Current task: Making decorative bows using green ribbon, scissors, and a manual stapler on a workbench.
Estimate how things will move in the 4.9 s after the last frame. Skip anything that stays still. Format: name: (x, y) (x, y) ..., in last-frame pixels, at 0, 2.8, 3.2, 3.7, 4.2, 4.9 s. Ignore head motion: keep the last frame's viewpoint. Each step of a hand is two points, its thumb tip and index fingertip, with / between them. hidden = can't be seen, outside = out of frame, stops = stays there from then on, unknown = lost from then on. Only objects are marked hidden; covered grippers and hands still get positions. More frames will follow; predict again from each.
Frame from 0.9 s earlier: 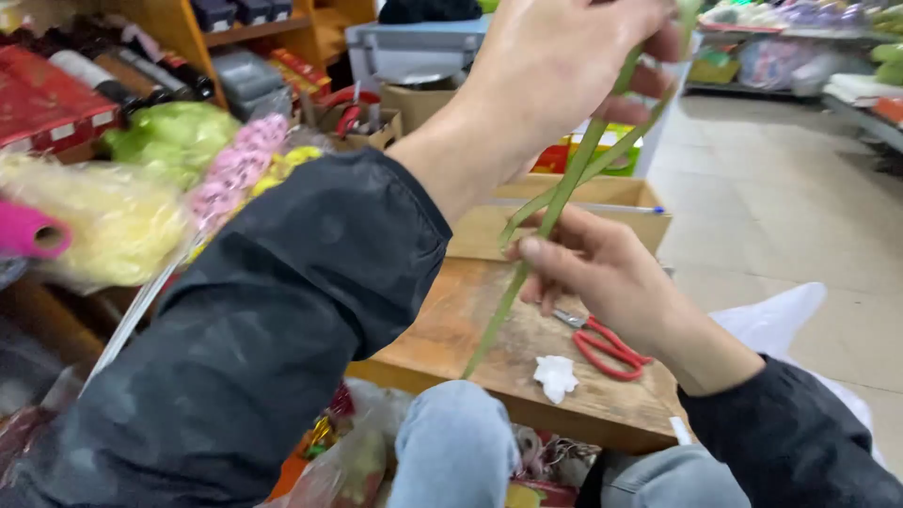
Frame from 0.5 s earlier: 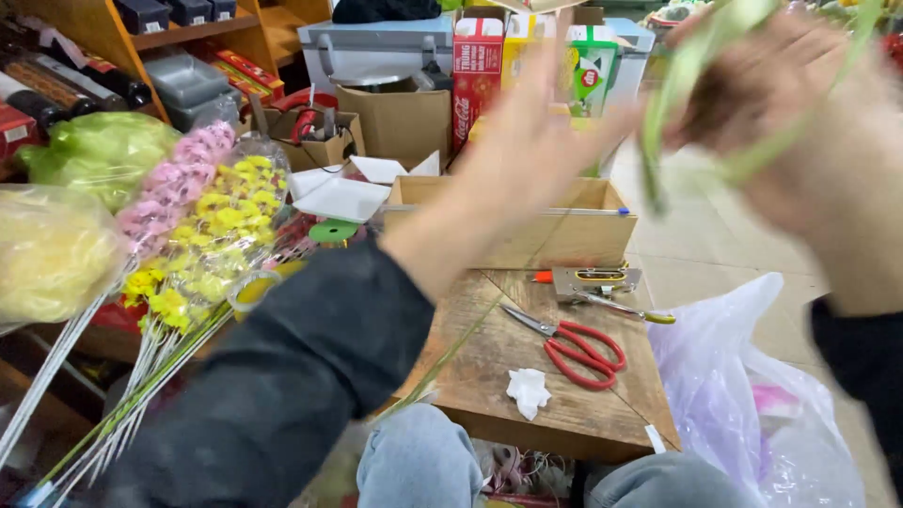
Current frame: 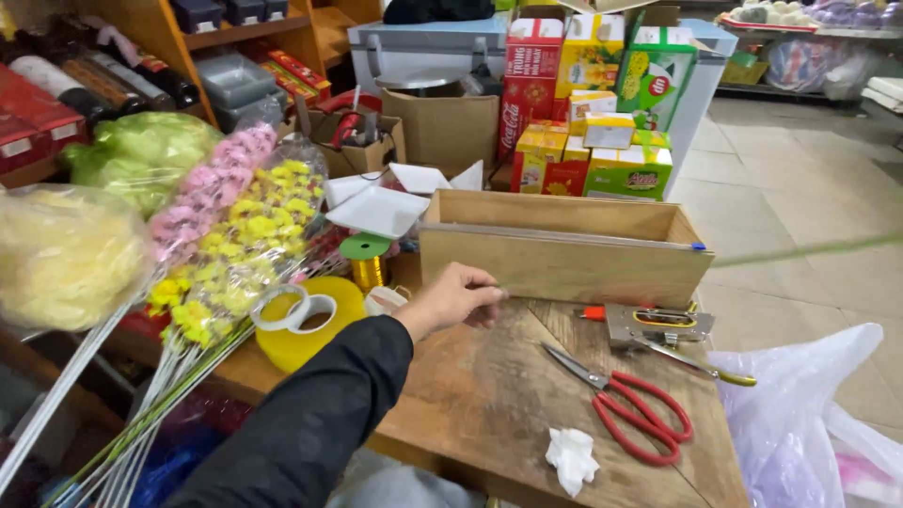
green satin ribbon: (790, 253) (684, 395) (617, 324) (616, 319) (610, 323) (561, 328)
white ribbon spool: (384, 301) (509, 296) (595, 309) (611, 366) (616, 372) (482, 258)
left hand: (503, 294)/(504, 298) (484, 308)/(478, 311) (556, 328)/(555, 328) (588, 369)/(576, 346) (590, 370)/(604, 329) (449, 242)/(460, 242)
right hand: (838, 146)/(827, 131) (775, 340)/(794, 313) (616, 329)/(611, 294) (622, 323)/(600, 308) (617, 323)/(592, 322) (620, 366)/(629, 385)

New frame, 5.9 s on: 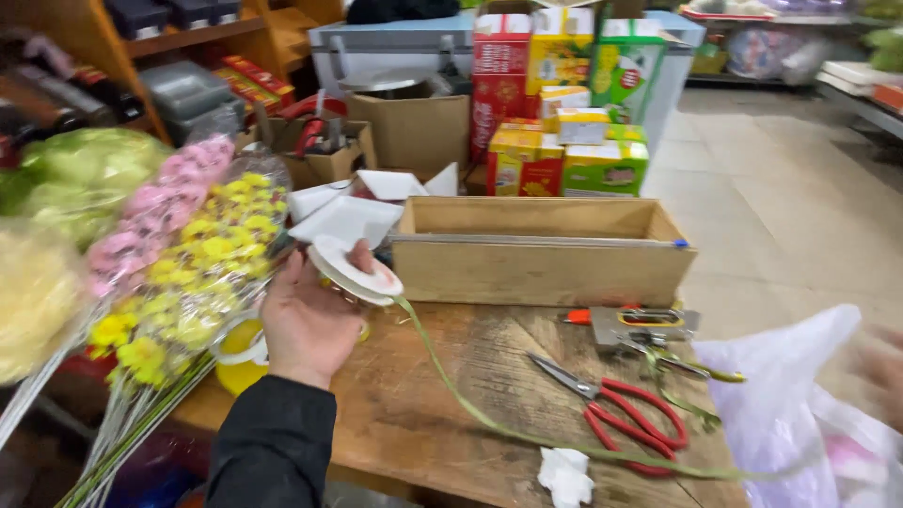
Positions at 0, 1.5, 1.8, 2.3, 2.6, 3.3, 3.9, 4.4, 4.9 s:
green satin ribbon: (564, 446) (479, 347) (687, 416) (687, 416) (687, 416) (458, 372) (484, 333) (539, 318) (568, 347)
white ribbon spool: (354, 270) (381, 283) outside outside outside (867, 492) stops
left hand: (300, 259)/(331, 243) (313, 260)/(349, 244) (570, 382)/(586, 355) unknown
right hand: (812, 345)/(802, 323) (570, 293)/(561, 269) (739, 394)/(746, 391) outside outside (661, 421)/(634, 401) (627, 331)/(617, 332) (684, 305)/(668, 296) (599, 349)/(588, 344)

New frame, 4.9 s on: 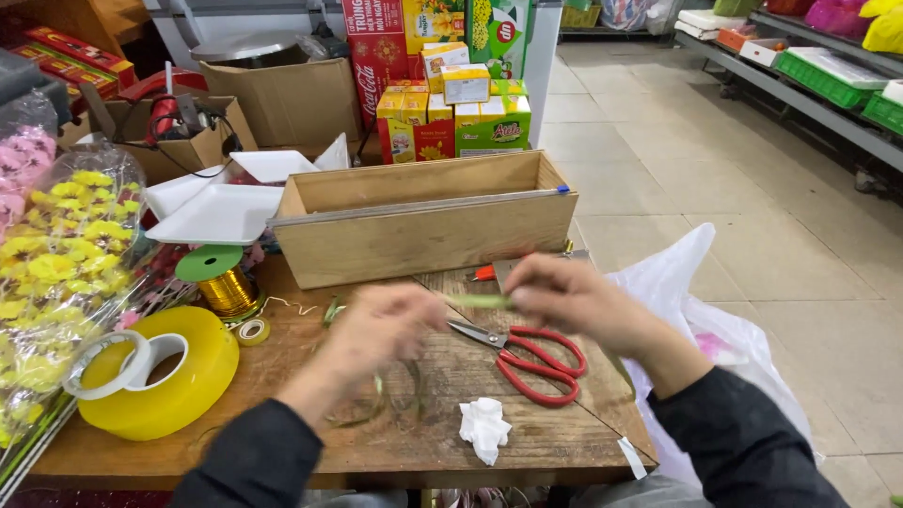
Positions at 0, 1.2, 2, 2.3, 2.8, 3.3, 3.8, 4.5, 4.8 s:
green satin ribbon: (473, 301) (480, 335) (509, 286) (526, 290) (504, 289) (522, 304) (520, 296) (509, 294) (511, 300)
left hand: (438, 299)/(446, 314) (480, 324)/(488, 331) (499, 300)/(498, 300) (507, 327)/(505, 322) (474, 314)/(479, 300) (510, 342)/(522, 337) (499, 339)/(507, 334) (498, 317)/(493, 320) (495, 316)/(491, 320)
right hand: (514, 297)/(503, 294) (511, 307)/(504, 295) (509, 308)/(507, 301) (537, 281)/(525, 276) (531, 299)/(526, 300) (527, 291)/(518, 287) (541, 284)/(535, 266) (528, 284)/(526, 256) (511, 305)/(504, 278)

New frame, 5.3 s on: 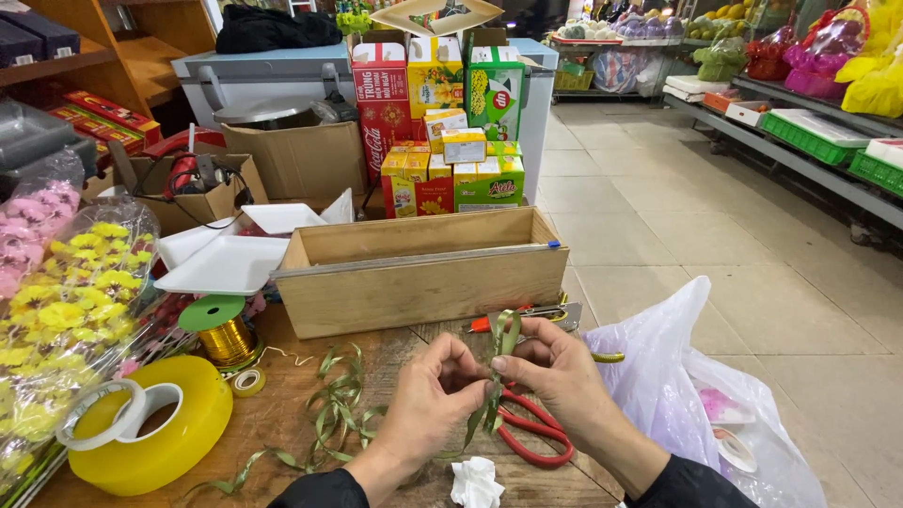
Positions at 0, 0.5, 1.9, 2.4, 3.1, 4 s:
green satin ribbon: (499, 360) (499, 359) (493, 367) (558, 328) (496, 420) (482, 406)
left hand: (491, 384)/(471, 377) (495, 391)/(503, 380) (492, 383)/(499, 353) (446, 408)/(466, 370) (447, 360)/(441, 396) (449, 373)/(464, 362)
right hand: (494, 363)/(495, 330) (495, 360)/(498, 329) (492, 370)/(496, 373) (564, 324)/(561, 331) (474, 436)/(487, 441) (506, 395)/(505, 402)

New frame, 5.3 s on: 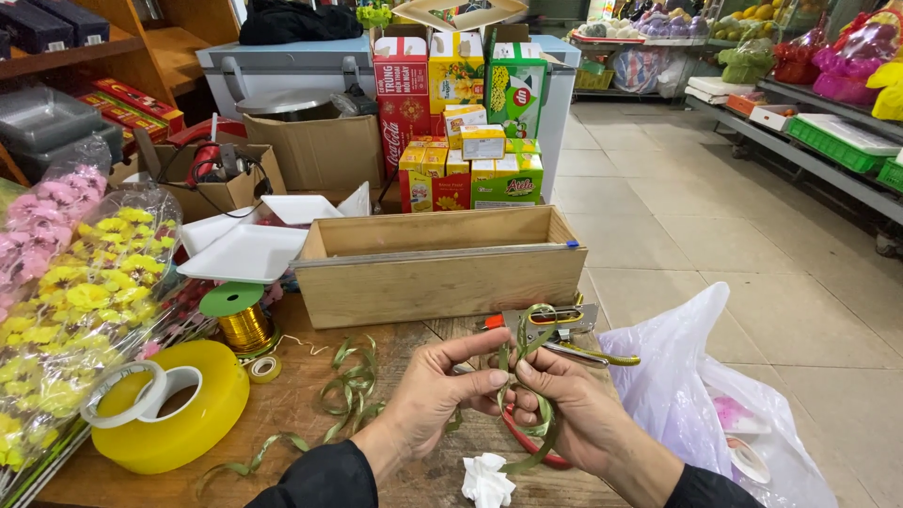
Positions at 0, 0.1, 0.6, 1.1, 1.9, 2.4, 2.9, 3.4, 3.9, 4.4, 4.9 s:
green satin ribbon: (525, 367) (524, 367) (523, 370) (523, 369) (523, 392) (571, 371) (531, 365) (528, 364) (529, 364) (530, 370) (567, 336)
left hand: (505, 379)/(510, 334) (505, 379)/(510, 333) (508, 384)/(512, 334) (510, 383)/(512, 335) (500, 361)/(505, 333) (480, 373)/(498, 360) (498, 387)/(512, 341) (507, 385)/(517, 339) (510, 385)/(518, 337) (512, 392)/(526, 343) (540, 466)/(565, 412)
right hand: (516, 366)/(511, 364) (518, 366)/(515, 366) (516, 366)/(512, 365) (515, 365)/(512, 353) (545, 373)/(529, 373) (558, 366)/(568, 362) (521, 367)/(514, 359) (518, 362)/(506, 364) (519, 367)/(520, 366) (518, 372)/(516, 355) (563, 326)/(566, 319)

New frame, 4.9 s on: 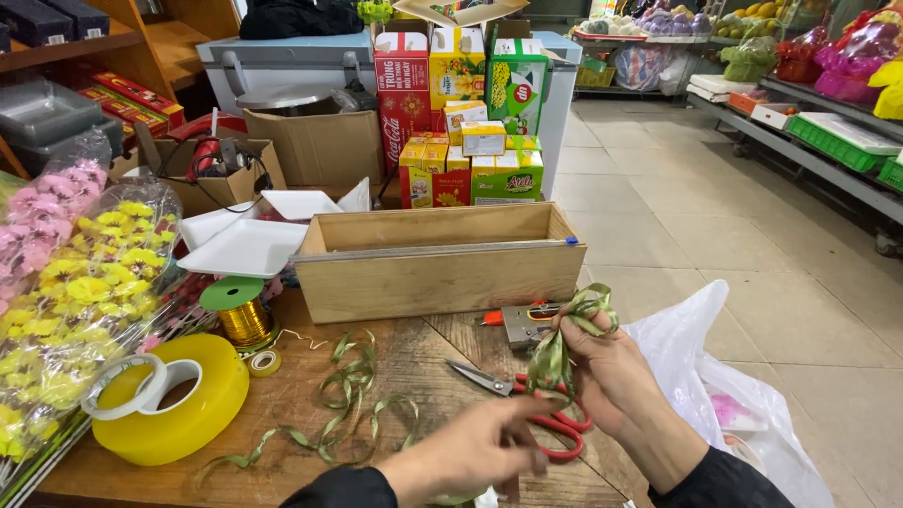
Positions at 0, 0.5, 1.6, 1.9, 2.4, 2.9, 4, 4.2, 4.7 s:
green satin ribbon: (567, 332) (580, 327) (587, 323) (601, 321) (528, 374) (521, 377) (558, 401) (582, 360) (581, 332)
left hand: (539, 461)/(564, 407) (529, 411)/(516, 388) (545, 423)/(543, 424) (479, 366)/(495, 362) (435, 402)/(458, 378) (428, 361)/(444, 369) (320, 271)/(315, 263) (334, 217)/(338, 219) (527, 413)/(516, 392)
right hand: (563, 321)/(566, 314) (576, 314)/(580, 304) (582, 308)/(588, 300) (600, 304)/(602, 297) (516, 373)/(514, 363) (507, 376)/(506, 371) (538, 399)/(543, 394) (563, 346)/(564, 342) (575, 318)/(573, 317)

